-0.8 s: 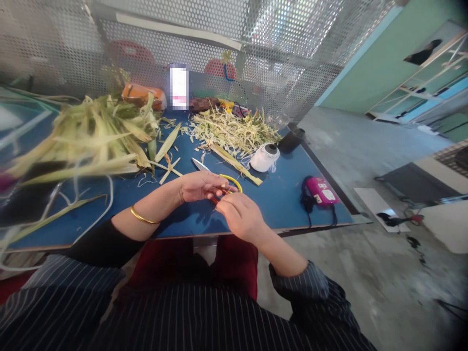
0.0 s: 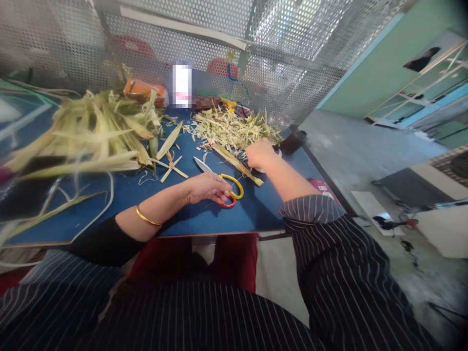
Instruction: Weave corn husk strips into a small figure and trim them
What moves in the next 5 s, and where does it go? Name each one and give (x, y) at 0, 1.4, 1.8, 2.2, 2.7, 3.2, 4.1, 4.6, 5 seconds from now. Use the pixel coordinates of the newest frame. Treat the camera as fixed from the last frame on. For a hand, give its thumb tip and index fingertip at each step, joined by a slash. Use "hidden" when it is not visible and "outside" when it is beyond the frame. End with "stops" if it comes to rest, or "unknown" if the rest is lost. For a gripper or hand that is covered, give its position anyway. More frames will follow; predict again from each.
scissors with red and yellow handles: (222, 183) (222, 183) (222, 183) (222, 183) (223, 186) (239, 200) (254, 177) (258, 186) (238, 186)
length of white thread: (238, 175) (251, 165) (250, 165) (251, 166) (211, 155) (210, 153) (211, 152) (206, 150) (207, 150)
left hand: (235, 189)/(232, 192) (226, 178)/(224, 181) (226, 179)/(225, 182) (225, 177)/(224, 179) (208, 151)/(205, 153) (205, 150)/(203, 152) (207, 151)/(206, 153) (200, 144)/(199, 145) (203, 146)/(202, 148)
right hand: (250, 160)/(249, 159) (283, 147)/(276, 153) (276, 147)/(273, 148) (284, 148)/(283, 150) (229, 196)/(230, 185) (245, 212)/(241, 194) (253, 164)/(248, 176) (250, 179)/(250, 184) (239, 189)/(243, 181)

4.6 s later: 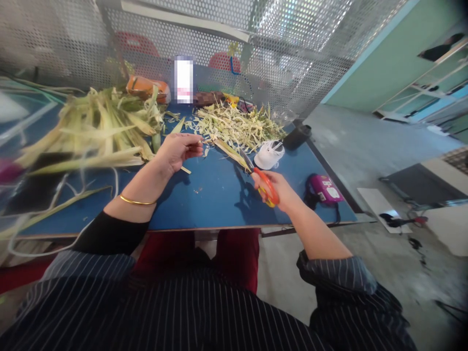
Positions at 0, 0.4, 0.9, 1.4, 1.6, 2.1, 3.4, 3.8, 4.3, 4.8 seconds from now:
scissors with red and yellow handles: (260, 179) (240, 181) (242, 184) stops
length of white thread: (208, 145) (209, 145) (209, 149) (210, 150) (211, 151) (212, 155) (211, 157) (213, 159) (219, 150) (213, 155)
left hand: (201, 139)/(201, 140) (204, 141)/(204, 143) (210, 146)/(208, 150) (211, 148)/(211, 151) (212, 150)/(210, 153) (211, 154)/(213, 155) (213, 155)/(215, 157) (214, 154)/(217, 155) (209, 148)/(211, 147) (209, 150)/(212, 149)
right hand: (252, 174)/(252, 179) (241, 184)/(246, 176) (207, 152)/(202, 148) (216, 147)/(214, 150) (211, 156)/(211, 157) (209, 159)/(209, 159) (211, 159)/(212, 163) (212, 164)/(208, 149) (222, 150)/(223, 153) (215, 156)/(216, 161)

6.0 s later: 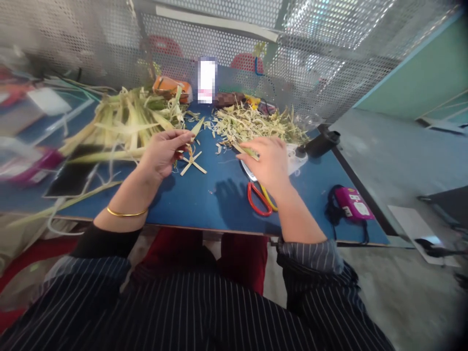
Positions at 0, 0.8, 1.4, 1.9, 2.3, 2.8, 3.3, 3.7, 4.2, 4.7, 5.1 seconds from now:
length of white thread: (214, 144) (206, 148) (213, 146) (208, 144) (213, 148) (217, 148) (213, 146) (218, 142) (204, 153) (202, 140) (204, 142)
small figure of crossed corn husk strips: (192, 162) (192, 162) (195, 161) (197, 145) (204, 151) (211, 156) (209, 154) (205, 152) (202, 158) (196, 144) (199, 145)
left hand: (195, 137)/(193, 138) (206, 146)/(207, 148) (198, 160)/(191, 160) (197, 143)/(200, 142) (203, 146)/(205, 152) (206, 146)/(214, 150) (208, 148)/(213, 146) (205, 148)/(208, 149) (202, 146)/(208, 152) (194, 136)/(199, 140) (198, 138)/(203, 142)
right hand: (239, 154)/(240, 149) (204, 149)/(206, 152) (215, 144)/(217, 151) (217, 147)/(218, 149) (218, 147)/(219, 148) (223, 148)/(225, 148) (220, 152)/(222, 154) (227, 143)/(229, 147) (212, 162)/(209, 165) (217, 155)/(218, 158) (216, 154)/(216, 157)

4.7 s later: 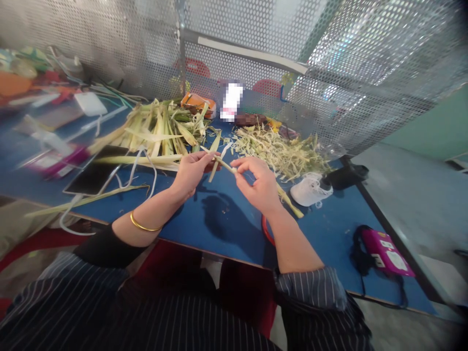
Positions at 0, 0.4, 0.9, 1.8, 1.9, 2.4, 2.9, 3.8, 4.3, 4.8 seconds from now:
length of white thread: (225, 158) (226, 159) (230, 169) hidden hidden hidden hidden hidden hidden hidden
small figure of crossed corn husk strips: (218, 161) (220, 162) (228, 170) (231, 180) (232, 179) (231, 178) (229, 174) (236, 173) (235, 174) (232, 172)
left hand: (217, 152)/(221, 156) (221, 155)/(224, 159) (230, 168)/(230, 167) (233, 174)/(233, 181) (233, 175)/(233, 181) (232, 179)/(234, 178) (231, 176)/(231, 179) (236, 174)/(238, 172) (236, 174)/(233, 174) (232, 171)/(229, 170)
right hand: (238, 175)/(239, 178) (237, 174)/(237, 177) (239, 169)/(239, 171) (237, 179)/(237, 183) (237, 179)/(237, 183) (236, 174)/(237, 177) (232, 176)/(232, 179) (238, 170)/(238, 174) (236, 170)/(238, 175) (238, 168)/(236, 164)

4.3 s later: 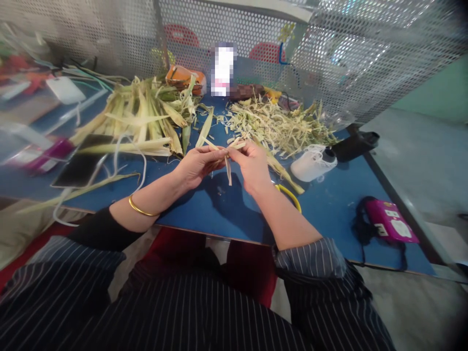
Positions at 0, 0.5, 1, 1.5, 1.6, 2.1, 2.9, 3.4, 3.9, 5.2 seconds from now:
length of white thread: hidden hidden hidden hidden hidden hidden hidden (227, 156) (228, 155) (241, 152)
small figure of crossed corn husk strips: (227, 153) (223, 151) (223, 155) (223, 155) (223, 155) (222, 156) (221, 156) (222, 153) (222, 155) (217, 152)
right hand: (228, 148)/(230, 153) (229, 146)/(227, 142) (231, 154)/(231, 158) (228, 152)/(227, 155) (228, 153)/(223, 151) (227, 154)/(232, 161) (231, 150)/(230, 155) (226, 150)/(232, 159) (228, 150)/(234, 159) (265, 153)/(265, 155)

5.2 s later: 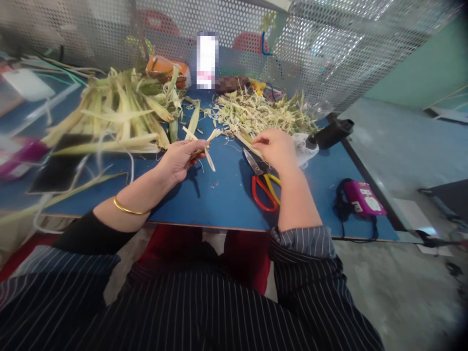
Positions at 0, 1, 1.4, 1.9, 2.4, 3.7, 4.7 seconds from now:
small figure of crossed corn husk strips: (207, 145) (216, 158) (217, 158) (210, 148) (207, 144) (221, 165) (216, 160)
left hand: (210, 144)/(205, 146) (221, 156)/(217, 158) (225, 157)/(224, 157) (212, 145)/(212, 146) (211, 142)/(209, 142) (229, 169)/(228, 167) (222, 164)/(221, 160)
right hand: (254, 144)/(253, 146) (225, 155)/(229, 161) (227, 157)/(227, 163) (232, 150)/(231, 152) (243, 139)/(243, 144) (224, 157)/(225, 160) (225, 151)/(223, 156)

